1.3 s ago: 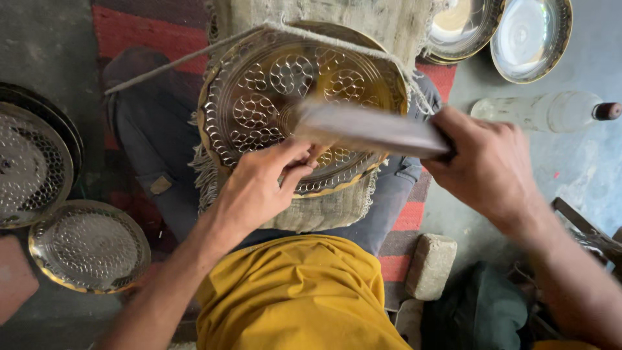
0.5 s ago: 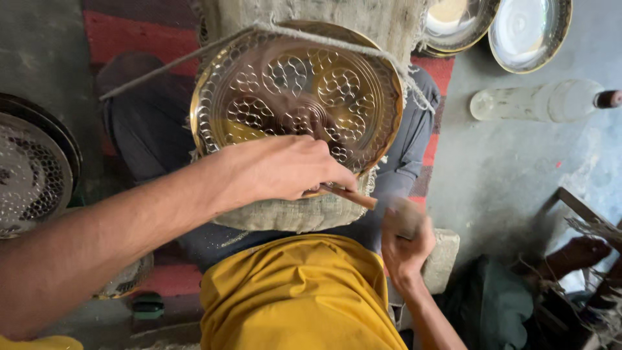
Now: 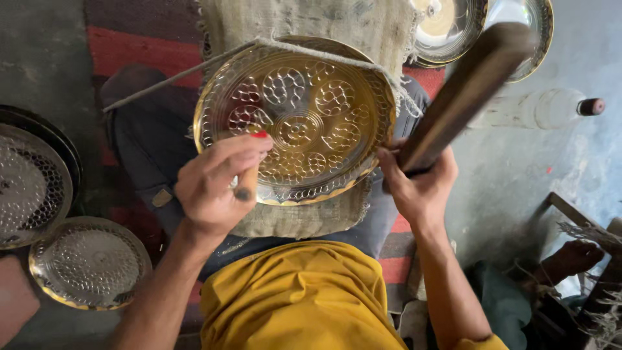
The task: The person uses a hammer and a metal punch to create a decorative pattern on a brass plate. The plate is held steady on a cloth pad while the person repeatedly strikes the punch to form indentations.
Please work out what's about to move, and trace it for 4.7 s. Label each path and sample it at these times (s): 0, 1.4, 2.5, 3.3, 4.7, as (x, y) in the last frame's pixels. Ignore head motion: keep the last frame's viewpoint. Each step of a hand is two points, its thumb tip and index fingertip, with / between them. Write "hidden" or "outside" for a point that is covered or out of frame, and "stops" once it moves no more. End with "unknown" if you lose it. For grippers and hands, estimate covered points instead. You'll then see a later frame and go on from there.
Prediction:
dark wooden mallet stick: (462, 99) (354, 102) (319, 126) (421, 195) (346, 93)
small metal punch: (247, 181) (292, 155) (284, 166) (345, 185) (286, 158)
left hand: (275, 154)/(268, 139) (292, 174)/(294, 148) (294, 173)/(283, 150) (303, 185)/(347, 178) (294, 177)/(289, 155)
right hand: (384, 153)/(400, 152) (405, 134)/(413, 92) (403, 114)/(402, 92) (390, 208)/(403, 209) (401, 126)/(417, 109)

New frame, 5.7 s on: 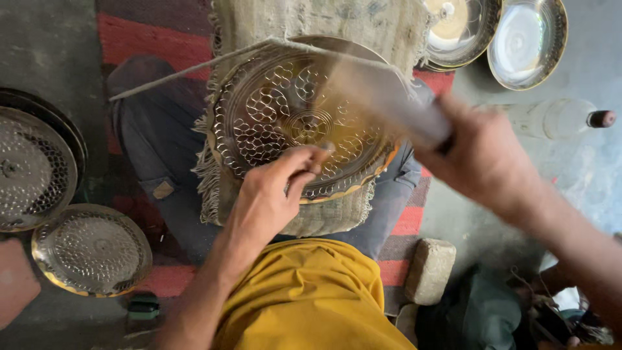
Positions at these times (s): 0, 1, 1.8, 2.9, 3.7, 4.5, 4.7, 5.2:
dark wooden mallet stick: (394, 105) (428, 179) (328, 137) (215, 110) (409, 123) (406, 204) (453, 174) (327, 113)
small metal punch: (319, 156) (337, 157) (287, 174) (275, 174) (340, 164) (366, 202) (322, 153) (293, 164)
left hand: (312, 174)/(315, 154) (319, 168)/(335, 150) (300, 177)/(293, 162) (302, 178)/(283, 171) (323, 181)/(338, 161) (333, 183)/(361, 184) (318, 169)/(327, 145) (303, 177)/(295, 157)
right hand: (418, 145)/(439, 129) (396, 202)/(405, 207) (404, 111)/(376, 94) (340, 93)/(330, 59) (424, 157)/(444, 141) (392, 217)/(407, 222) (403, 199)/(409, 203) (399, 123)/(402, 98)

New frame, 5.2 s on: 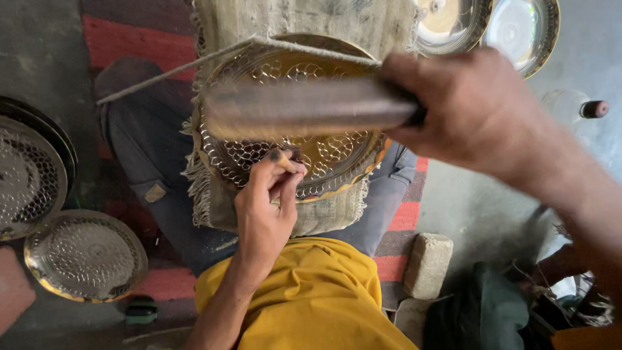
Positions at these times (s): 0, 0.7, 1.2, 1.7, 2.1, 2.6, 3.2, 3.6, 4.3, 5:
dark wooden mallet stick: (316, 107) (329, 106) (327, 113) (443, 141) (458, 216) (445, 226) (443, 245) (458, 218) (445, 204) (351, 147)
small metal punch: (284, 161) (280, 168) (284, 161) (347, 166) (357, 198) (360, 198) (355, 207) (355, 198) (352, 159) (300, 169)
left hand: (295, 175)/(286, 155) (304, 173)/(289, 165) (307, 172)/(298, 160) (322, 176)/(348, 151) (316, 184)/(362, 189) (319, 187)/(364, 193) (319, 190)/(356, 203) (316, 182)/(359, 188) (322, 169)/(356, 154) (312, 177)/(314, 153)
right hand: (390, 115)/(392, 89) (393, 95)/(373, 73) (402, 116)/(386, 91) (424, 166)/(448, 162) (401, 210)/(404, 215) (377, 218)/(390, 217) (384, 222)/(384, 230) (385, 225)/(386, 230) (381, 226)/(384, 234) (417, 155)/(434, 131)

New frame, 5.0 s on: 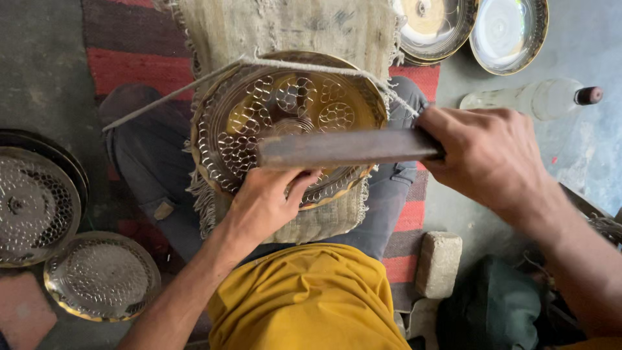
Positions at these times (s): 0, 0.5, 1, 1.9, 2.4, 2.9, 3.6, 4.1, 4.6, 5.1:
dark wooden mallet stick: (352, 148) (449, 161) (453, 211) (394, 190) (398, 154) (355, 83) (406, 145) (466, 164) (452, 196) (464, 216)
small metal punch: (303, 173) (357, 177) (362, 197) (358, 197) (348, 163) (305, 158) (350, 165) (358, 178) (364, 179) (361, 200)
left hand: (315, 180)/(315, 156) (325, 181)/(363, 166) (322, 185)/(364, 189) (318, 179)/(360, 188) (319, 169)/(346, 156) (311, 170)/(305, 146) (319, 173)/(345, 156) (318, 173)/(359, 165) (323, 175)/(364, 169) (323, 184)/(361, 196)
right hand: (419, 151)/(434, 125) (407, 194)/(424, 187) (386, 205)/(394, 207) (390, 210)/(403, 222) (406, 197)/(427, 195) (437, 131)/(458, 114) (421, 174)/(438, 158) (401, 193)/(405, 205) (386, 206)/(391, 209) (389, 207)/(389, 215)

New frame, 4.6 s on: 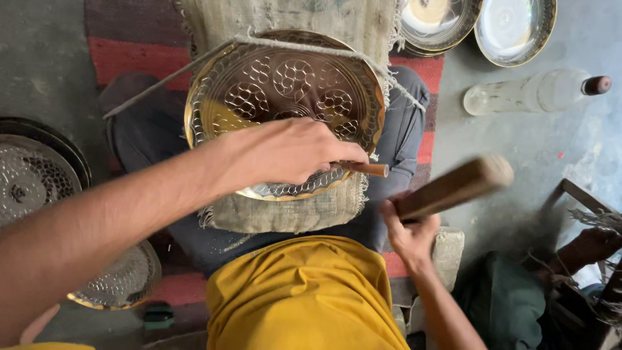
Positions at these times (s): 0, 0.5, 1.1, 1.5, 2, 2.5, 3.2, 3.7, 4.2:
dark wooden mallet stick: (454, 189) (466, 210) (407, 169) (446, 62) (316, 92) (434, 141) (458, 185) (472, 202) (403, 157)
small metal punch: (363, 168) (361, 190) (355, 168) (301, 138) (306, 136) (351, 147) (365, 158) (365, 177) (358, 162)
left hand: (322, 163)/(364, 158) (322, 173)/(360, 186) (310, 156)/(355, 156) (307, 153)/(305, 128) (311, 153)/(308, 129) (319, 155)/(345, 139) (319, 152)/(363, 146) (322, 159)/(364, 168) (307, 148)/(364, 149)
right hand: (386, 199)/(391, 202) (389, 200)/(389, 208) (402, 188)/(423, 193) (420, 138)/(436, 130) (408, 109)/(426, 78) (415, 154)/(432, 144) (388, 192)/(394, 197) (394, 195)/(397, 201) (404, 181)/(417, 180)

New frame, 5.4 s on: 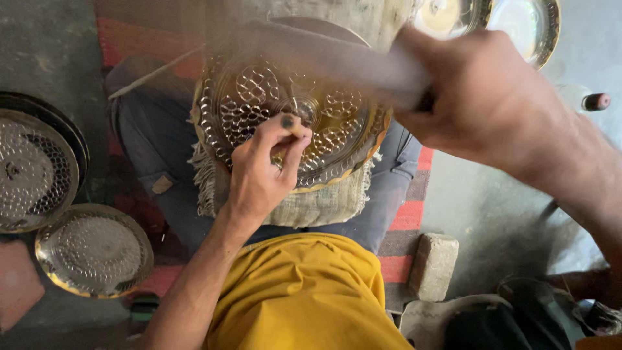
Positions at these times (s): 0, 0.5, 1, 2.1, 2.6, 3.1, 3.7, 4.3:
dark wooden mallet stick: (326, 63) (363, 103) (446, 121) (402, 129) (333, 72) (302, 81) (313, 68) (468, 89)
small metal punch: (293, 126) (338, 130) (361, 140) (352, 140) (307, 124) (288, 122) (307, 118) (358, 133)
left hand: (308, 139)/(297, 120) (326, 143)/(340, 114) (337, 144)/(366, 131) (323, 134)/(357, 125) (308, 142)/(306, 119) (302, 136)/(288, 118) (309, 135)/(305, 116) (328, 140)/(360, 125)
right hand: (403, 99)/(405, 69) (424, 127)/(446, 112) (403, 176)/(417, 180) (422, 160)/(440, 167) (421, 107)/(435, 91) (419, 90)/(431, 84) (415, 98)/(432, 89) (405, 159)/(419, 160)

